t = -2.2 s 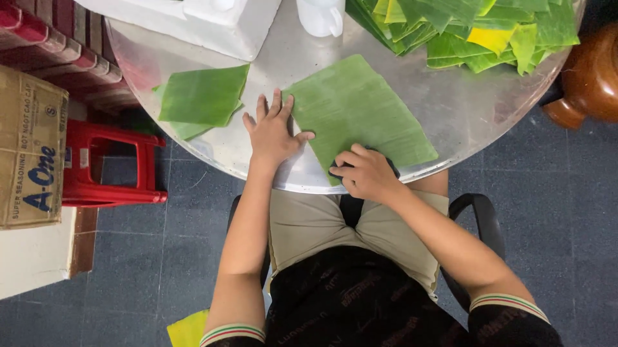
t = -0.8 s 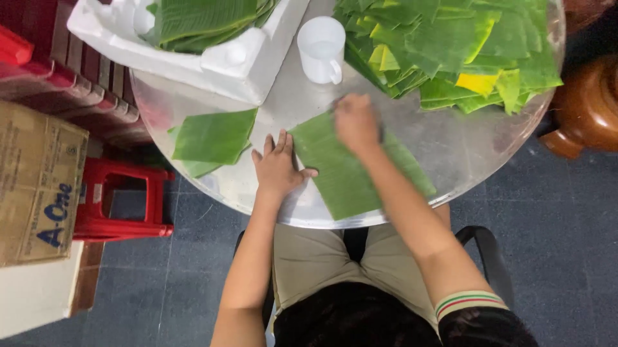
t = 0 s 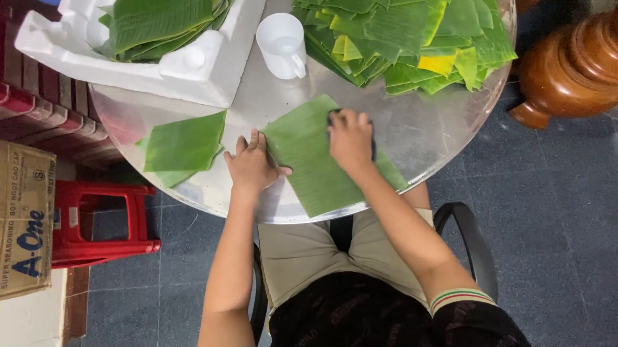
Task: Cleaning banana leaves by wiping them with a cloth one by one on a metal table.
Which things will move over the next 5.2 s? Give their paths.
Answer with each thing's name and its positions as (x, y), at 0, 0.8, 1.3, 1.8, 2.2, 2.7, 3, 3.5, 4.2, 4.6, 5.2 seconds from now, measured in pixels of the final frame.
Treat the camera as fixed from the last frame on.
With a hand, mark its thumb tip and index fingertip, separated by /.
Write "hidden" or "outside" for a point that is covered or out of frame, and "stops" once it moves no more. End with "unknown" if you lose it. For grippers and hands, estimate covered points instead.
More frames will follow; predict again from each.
dark blue cloth: (351, 133) (363, 185) (420, 208) (448, 208) (309, 182) (336, 107) (296, 151) (364, 173) (390, 178) (388, 171) (394, 166)
broad banana leaf piece: (328, 157) (328, 157) (333, 159) (361, 157) (337, 155) (323, 153) (327, 144) (331, 146) (296, 81) outside outside
left hand: (291, 173)/(262, 136) (290, 171)/(264, 134) (257, 122)/(258, 121) (301, 185)/(306, 180) (304, 217)/(299, 212) (296, 216)/(296, 207) (298, 215)/(297, 207) (308, 172)/(282, 148) (260, 102)/(229, 39) outside (353, 15)/(352, 2)
right hand: (328, 135)/(328, 127) (356, 191)/(350, 182) (451, 193)/(434, 182) (471, 201)/(475, 183) (312, 170)/(306, 147) (305, 118)/(307, 97) (283, 164)/(273, 138) (348, 191)/(337, 178) (398, 165)/(386, 158) stops

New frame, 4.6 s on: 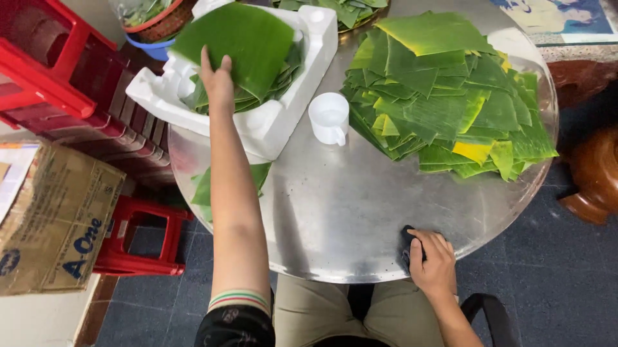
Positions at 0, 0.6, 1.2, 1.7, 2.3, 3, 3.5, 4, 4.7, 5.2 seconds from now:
dark blue cloth: (409, 245) (416, 242) (413, 246) (423, 255) (327, 214) (368, 164) (355, 204) (322, 240) (387, 219) (383, 230)
broad banana leaf piece: (237, 46) (223, 73) stops
tapered banana leaf piece: hidden hidden (421, 74) (380, 161) (360, 206) (351, 225) (348, 219) (366, 208) (374, 211) (376, 206)
left hand: (224, 62)/(207, 49) (394, 100)/(394, 90) (415, 97)/(416, 98) (356, 221)/(358, 220) (313, 247)/(296, 219) (312, 239)/(305, 221) (305, 235)/(295, 229) (293, 231)/(307, 215) (326, 231)/(326, 208) (347, 199)/(345, 177)
right hand: (417, 241)/(409, 232) (416, 240)/(407, 232) (415, 238)/(408, 235) (442, 241)/(427, 241) (308, 228)/(302, 212) (341, 172)/(344, 156) (334, 213)/(330, 194) (307, 249)/(308, 226) (379, 215)/(380, 202) (375, 219)/(377, 207)

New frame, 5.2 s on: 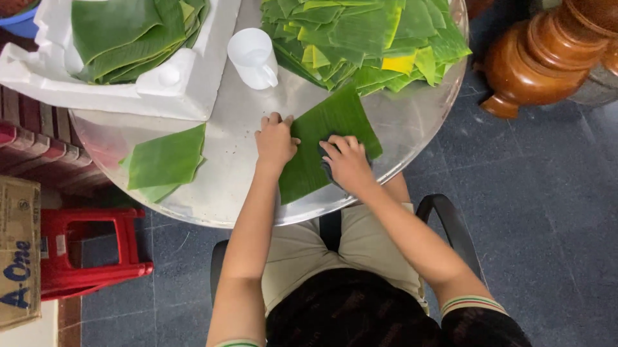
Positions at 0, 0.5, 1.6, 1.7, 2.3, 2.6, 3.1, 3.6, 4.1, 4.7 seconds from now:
dark blue cloth: (338, 162) (408, 152) (292, 178) (274, 166) (278, 152) (280, 153) (323, 222) (281, 162) (267, 151) (271, 135)
tapered banana leaf piece: (326, 143) (328, 146) (301, 167) (305, 160) (305, 160) (305, 160) (304, 159) (297, 158) (293, 154) (293, 154)
left hand: (297, 142)/(290, 121) (293, 134)/(290, 123) (267, 195)/(262, 183) (271, 194)/(261, 180) (269, 183)/(248, 159) (260, 179)/(252, 162) (267, 175)/(254, 159) (249, 158)/(249, 147) (267, 180)/(249, 149) (266, 181)/(248, 146)
right hand: (328, 153)/(327, 141) (408, 133)/(410, 120) (289, 168)/(281, 156) (269, 165)/(260, 155) (261, 163)/(250, 158) (267, 164)/(261, 169) (313, 241)/(323, 246) (270, 179)/(267, 176) (265, 160)/(257, 158) (267, 138)/(264, 129)

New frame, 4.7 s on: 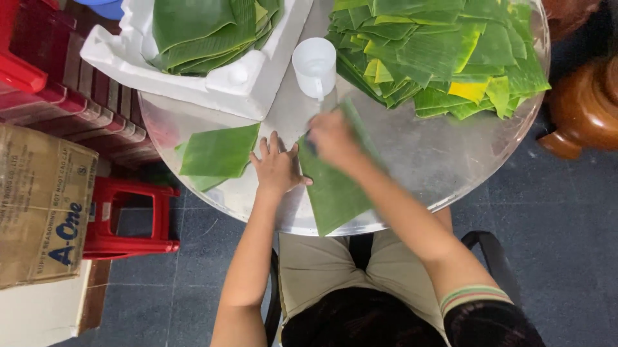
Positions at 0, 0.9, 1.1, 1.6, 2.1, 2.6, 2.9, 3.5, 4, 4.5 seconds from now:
dark blue cloth: (321, 138) (367, 130) (318, 183) (320, 181) (323, 196) (372, 140) (367, 203) (423, 165) stops
tapered banana leaf piece: (343, 172) (343, 172) (343, 172) (343, 172) (343, 172) (343, 172) (343, 172) (348, 165) (250, 2) outside
left hand: (311, 184)/(297, 146) (310, 183)/(297, 146) (304, 182)/(297, 146) (304, 181)/(296, 145) (304, 182)/(295, 146) (311, 181)/(295, 147) (309, 157)/(294, 142) (306, 152)/(305, 141) (185, 18)/(181, 8) (362, 36)/(356, 29)
right hand: (317, 141)/(315, 132) (350, 138)/(349, 129) (313, 186)/(311, 174) (316, 190)/(312, 173) (324, 204)/(319, 193) (363, 146)/(363, 134) (363, 208)/(355, 200) (421, 161)/(424, 153) stops

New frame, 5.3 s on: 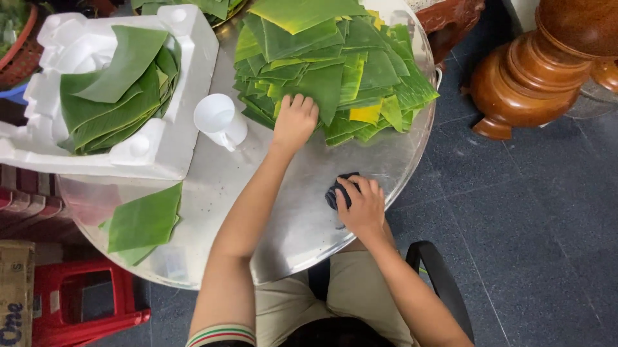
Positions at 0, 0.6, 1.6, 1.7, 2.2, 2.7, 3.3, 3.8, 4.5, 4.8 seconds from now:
dark blue cloth: (342, 192) (340, 200) (268, 159) (274, 153) (281, 178) (275, 229) (291, 198) (253, 262) (229, 205) (248, 239)
narrow banana leaf piece: (317, 91) (273, 216) (270, 221) (274, 217) (277, 219) (279, 206) (268, 211) (272, 200) (269, 202) (277, 203)
left hand: (311, 108)/(310, 112) (233, 267)/(247, 257) (254, 264)/(235, 230) (256, 267)/(239, 219) (260, 238)/(253, 213) (247, 231)/(251, 214) (238, 229)/(247, 209) (267, 286)/(217, 259) (257, 278)/(210, 244) (226, 253)/(225, 238)
right hand: (337, 189)/(339, 181) (334, 187)/(329, 183) (265, 159)/(262, 154) (265, 152)/(264, 149) (273, 179)/(274, 176) (268, 231)/(266, 225) (287, 199)/(282, 191) (244, 268)/(243, 255) (220, 212)/(222, 200) (238, 239)/(241, 230)

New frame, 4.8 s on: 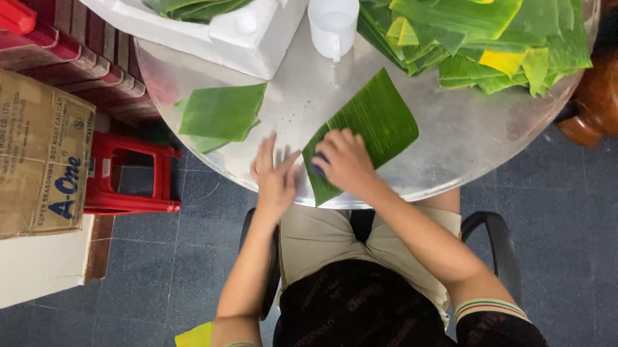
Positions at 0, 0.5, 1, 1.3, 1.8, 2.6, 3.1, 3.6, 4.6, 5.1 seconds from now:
dark blue cloth: (323, 162) (320, 235) (420, 248) (424, 243) (432, 238) (363, 141) (373, 89) (379, 73) (391, 102) (366, 106)
narrow banana leaf piece: (365, 133) (356, 135) (360, 142) (371, 142) (432, 101) (362, 139) (364, 151) (365, 149) (361, 159) (361, 159)
left hand: (301, 169)/(303, 154) (322, 140)/(315, 137) (342, 124)/(331, 118) (355, 133)/(339, 116) (403, 110)/(406, 110) (337, 148)/(331, 124) (337, 146)/(333, 127) (336, 146)/(331, 127) (385, 80)/(389, 56) (393, 68)/(385, 58)
right hand: (313, 159)/(317, 151) (309, 226)/(311, 227) (424, 220)/(411, 223) (434, 216)/(420, 219) (450, 208)/(434, 212) (356, 126)/(365, 123) (360, 82)/(363, 77) (369, 69)/(375, 62) (359, 82)/(361, 86) (339, 100)/(342, 108)

